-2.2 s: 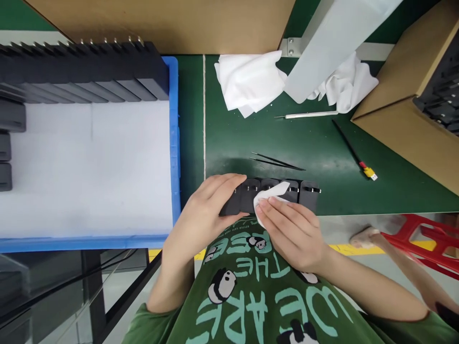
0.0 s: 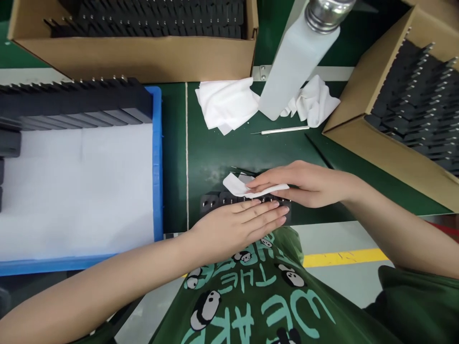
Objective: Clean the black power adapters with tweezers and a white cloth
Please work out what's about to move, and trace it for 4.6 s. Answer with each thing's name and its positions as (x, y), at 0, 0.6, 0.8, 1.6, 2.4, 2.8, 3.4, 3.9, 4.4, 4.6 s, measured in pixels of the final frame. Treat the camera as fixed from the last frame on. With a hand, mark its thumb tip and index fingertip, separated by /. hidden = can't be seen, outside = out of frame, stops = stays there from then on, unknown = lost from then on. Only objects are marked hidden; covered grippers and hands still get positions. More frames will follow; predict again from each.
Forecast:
small white wiping cloth: (247, 188) (322, 171) (321, 204) (273, 204) (308, 233) (281, 210) (285, 220) (269, 205) (308, 217) (268, 202)
left hand: (253, 228)/(282, 219) (252, 232)/(282, 226) (264, 235)/(271, 201) (254, 208)/(270, 187) (257, 212)/(267, 182) (255, 207)/(270, 182) (258, 212)/(269, 182) stops
right hand: (272, 190)/(244, 191) (345, 171)/(329, 164) (329, 216)/(317, 195) (262, 231)/(260, 223) (293, 238)/(295, 246) (273, 231)/(267, 234) (289, 229)/(283, 232) (279, 225)/(270, 206) (323, 231)/(311, 221) (278, 221)/(272, 204)

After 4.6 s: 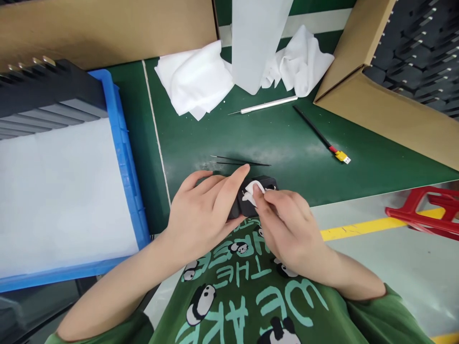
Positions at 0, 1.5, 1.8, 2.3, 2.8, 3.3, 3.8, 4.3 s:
small white wiping cloth: (253, 191) hidden (288, 171) (288, 171) (288, 171) (288, 171) (334, 186) (261, 211)
left hand: (244, 203)/(248, 169) (242, 203)/(246, 170) (248, 213)/(245, 170) (251, 211)/(244, 181) (250, 211)/(243, 182) (251, 212)/(242, 181) (238, 227)/(231, 178) (207, 217)/(205, 181)

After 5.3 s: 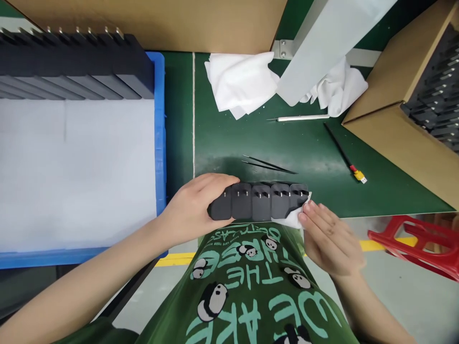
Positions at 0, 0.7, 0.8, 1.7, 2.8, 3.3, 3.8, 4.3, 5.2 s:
small white wiping cloth: (296, 216) (286, 288) (291, 269) (317, 177) stops
black tweezers: (270, 165) (270, 165) (270, 165) (270, 165) (437, 139) (356, 253) (363, 226) (344, 226) (336, 224)
left hand: (232, 206)/(239, 186) (232, 205)/(239, 185) (232, 206)/(239, 185) (249, 217)/(256, 182) (265, 212)/(263, 186) (265, 212)/(262, 187) (263, 208)/(262, 185) stops
right hand: (309, 225)/(305, 218) (282, 276)/(258, 270) unknown

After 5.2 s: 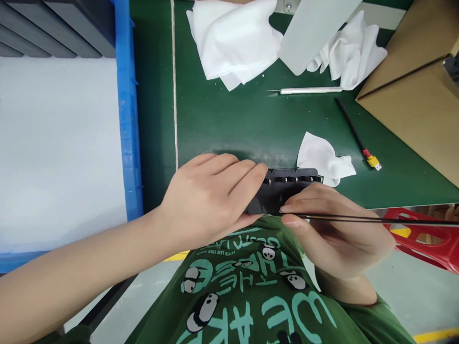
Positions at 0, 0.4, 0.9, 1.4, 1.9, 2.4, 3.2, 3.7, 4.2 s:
black tweezers: (366, 219) (361, 219) (358, 218) (356, 218) (355, 219) (356, 218) (355, 218) hidden hidden
black power adapter: (260, 196) (260, 196) (260, 196) (260, 196) (260, 196) (260, 196) (260, 196) (262, 205) hidden
left hand: (259, 200)/(262, 172) (261, 199)/(262, 173) (263, 200)/(264, 173) (265, 199)/(262, 174) (264, 200)/(263, 173) (267, 206)/(271, 177) (266, 204)/(266, 176) (269, 220)/(283, 183) unknown

